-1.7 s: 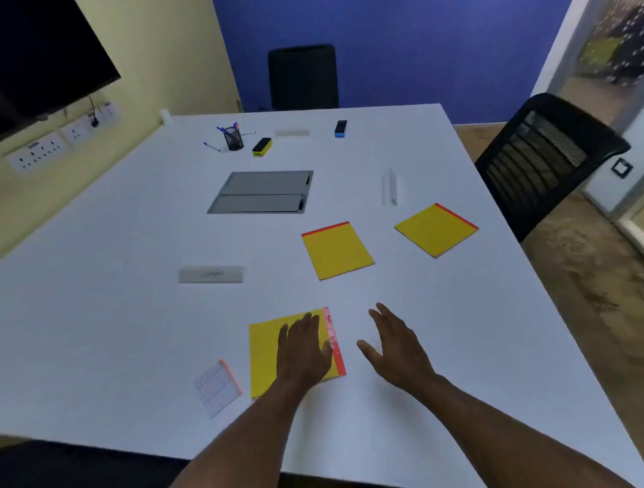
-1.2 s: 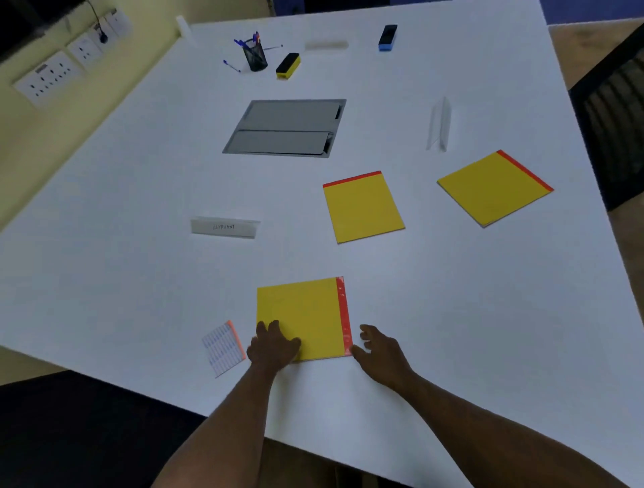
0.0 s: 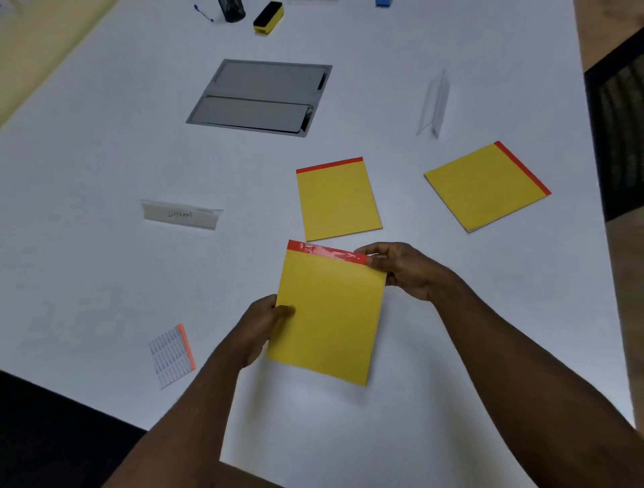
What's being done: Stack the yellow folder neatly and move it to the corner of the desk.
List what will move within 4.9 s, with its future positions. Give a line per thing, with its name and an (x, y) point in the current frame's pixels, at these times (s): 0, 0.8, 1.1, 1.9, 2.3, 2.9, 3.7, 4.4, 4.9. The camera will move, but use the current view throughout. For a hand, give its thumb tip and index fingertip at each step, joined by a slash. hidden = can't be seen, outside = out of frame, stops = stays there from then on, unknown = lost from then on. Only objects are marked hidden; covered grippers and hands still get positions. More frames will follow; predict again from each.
yellow folder with red strip: (328, 312) (354, 279) (354, 274) (328, 323) (281, 302) hidden hidden hidden hidden
yellow folder with red strip: (486, 186) (482, 186) (479, 190) (423, 239) (321, 354) (294, 319) (281, 276) (266, 272) (268, 272)
left hand: (294, 308)/(298, 300) (322, 277)/(328, 271) (324, 273)/(328, 267) (290, 320)/(289, 305) (270, 336)/(289, 337) (260, 318)/(261, 303) (247, 290)/(244, 278) (241, 279)/(242, 268) (241, 279)/(243, 268)
right hand: (366, 258)/(357, 255) (505, 198)/(540, 188) (501, 210)/(553, 193) (489, 213)/(479, 207) (367, 298)/(359, 306) (327, 310)/(334, 305) (319, 290)/(323, 279) (351, 214)/(381, 208) (350, 220)/(381, 218)

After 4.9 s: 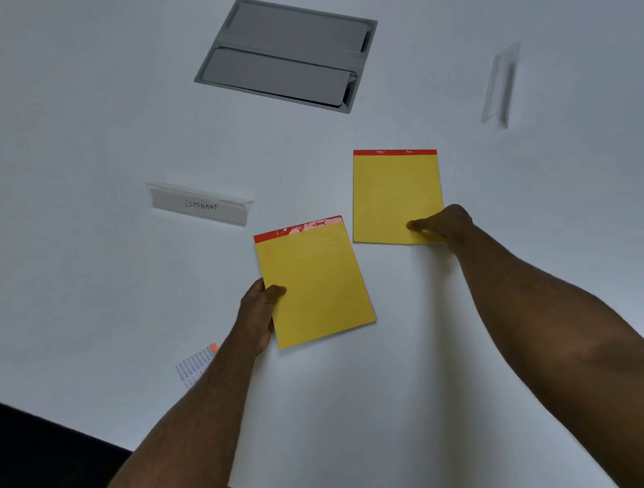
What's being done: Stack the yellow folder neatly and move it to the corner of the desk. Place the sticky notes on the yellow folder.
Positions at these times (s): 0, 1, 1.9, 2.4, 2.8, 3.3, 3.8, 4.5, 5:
yellow folder with red strip: (397, 196) (329, 334) (344, 315) (297, 380) (103, 460) outside outside outside outside
pink sticky note pad: (195, 365) (195, 365) (195, 365) (195, 365) (195, 365) (195, 365) (206, 373) outside outside
left hand: (284, 291)/(283, 276) (297, 332)/(293, 312) (303, 341)/(294, 312) (245, 412)/(228, 383) outside unknown
right hand: (410, 223)/(442, 221) (381, 347)/(390, 329) (393, 324)/(390, 294) (347, 364)/(333, 327) (180, 404)/(167, 397) (148, 470)/(161, 452) (181, 419)/(220, 384) outside outside

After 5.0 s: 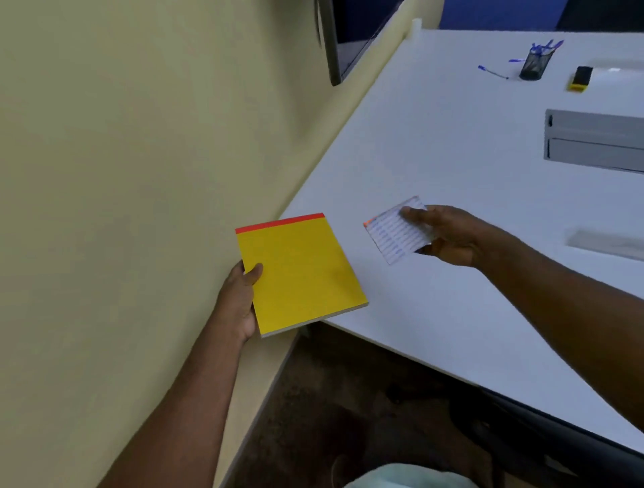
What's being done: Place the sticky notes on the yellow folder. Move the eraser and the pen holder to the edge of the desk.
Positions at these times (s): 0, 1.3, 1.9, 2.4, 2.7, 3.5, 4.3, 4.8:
yellow folder with red strip: (300, 273) (322, 213) (318, 214) (317, 213) (317, 213) (317, 213) (317, 213) hidden
pink sticky note pad: (399, 229) (330, 231) (333, 208) (328, 210) (339, 200) (333, 212) (333, 212) hidden
left hand: (263, 264)/(265, 254) (302, 213)/(305, 214) (305, 212)/(293, 207) (302, 215)/(294, 208) (304, 218)/(297, 208) (305, 225)/(297, 213) (456, 196)/(453, 175) outside
right hand: (402, 213)/(396, 214) (334, 211)/(336, 218) (342, 194)/(343, 197) (325, 220)/(327, 223) (335, 208)/(335, 212) (316, 226)/(332, 213) (473, 203)/(522, 189) outside

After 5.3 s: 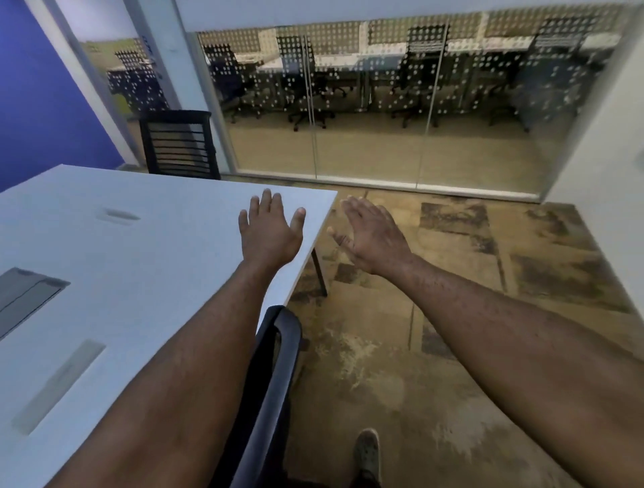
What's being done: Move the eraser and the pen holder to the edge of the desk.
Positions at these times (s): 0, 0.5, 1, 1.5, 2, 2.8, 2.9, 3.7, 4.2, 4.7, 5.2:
left hand: (300, 206)/(276, 190) (345, 153)/(328, 147) (381, 129)/(367, 125) (362, 107)/(350, 107) (320, 96)/(309, 98) (257, 88)/(246, 92) (249, 90)/(239, 94) (177, 94)/(168, 99) (133, 98)/(124, 103) (75, 112)/(65, 117) (14, 131)/(3, 138)
right hand: (336, 225)/(350, 197) (380, 165)/(390, 150) (407, 128)/(413, 120) (381, 104)/(383, 99) (333, 92)/(331, 90) (266, 86)/(260, 85) (258, 87)/(252, 86) (187, 90)/(182, 92) (141, 95)/(135, 96) (84, 106)/(76, 106) (20, 128)/(7, 132)

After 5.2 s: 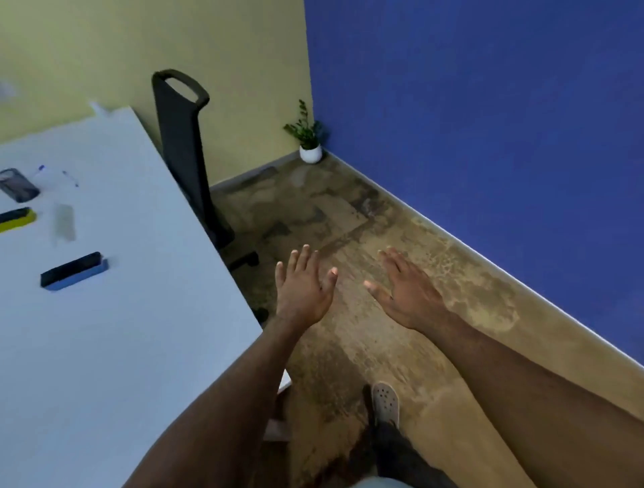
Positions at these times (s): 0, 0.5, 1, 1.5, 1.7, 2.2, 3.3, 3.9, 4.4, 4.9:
blue whiteboard eraser: (74, 271) (74, 271) (74, 271) (74, 271) (68, 269) (51, 286) (39, 279) (36, 173) outside outside
yellow whiteboard eraser: (16, 218) (16, 218) (16, 218) (16, 218) (16, 218) (16, 218) (3, 183) (43, 97) outside outside
left hand: (328, 264)/(310, 247) (227, 236)/(202, 238) (162, 248)/(134, 253) (116, 242)/(86, 246) (106, 241)/(76, 246) (77, 262)/(48, 272) (67, 266)/(41, 279) (21, 147)/outside outside outside
right hand: (365, 274)/(378, 244) (264, 219)/(256, 203) (210, 226)/(199, 218) (129, 223)/(122, 220) (90, 223)/(87, 221) (32, 213)/(30, 205) (6, 183)/(18, 175) (24, 77)/(41, 83) outside outside

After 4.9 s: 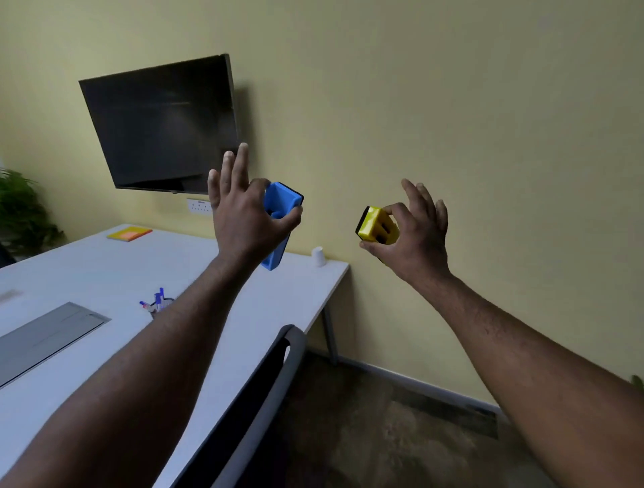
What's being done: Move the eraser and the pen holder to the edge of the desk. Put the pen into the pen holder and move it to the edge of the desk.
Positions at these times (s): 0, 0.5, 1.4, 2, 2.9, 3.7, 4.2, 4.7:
blue whiteboard eraser: (281, 221) (293, 227) (278, 273) (265, 269) (247, 259) stops
yellow whiteboard eraser: (376, 225) (348, 235) (287, 257) (270, 258) (252, 251) (257, 251) stops
left hand: (296, 207)/(270, 192) (305, 207)/(281, 203) (273, 251)/(263, 265) (258, 252)/(250, 264) (260, 257)/(243, 252) (243, 274)/(231, 277) (205, 326)/(195, 327) (197, 337)/(198, 338)
right hand: (363, 246)/(387, 221) (344, 243)/(353, 230) (276, 249)/(282, 247) (257, 250)/(265, 248) (254, 249)/(258, 245) (243, 271)/(241, 270) (220, 292)/(216, 290) (219, 294)/(220, 294)

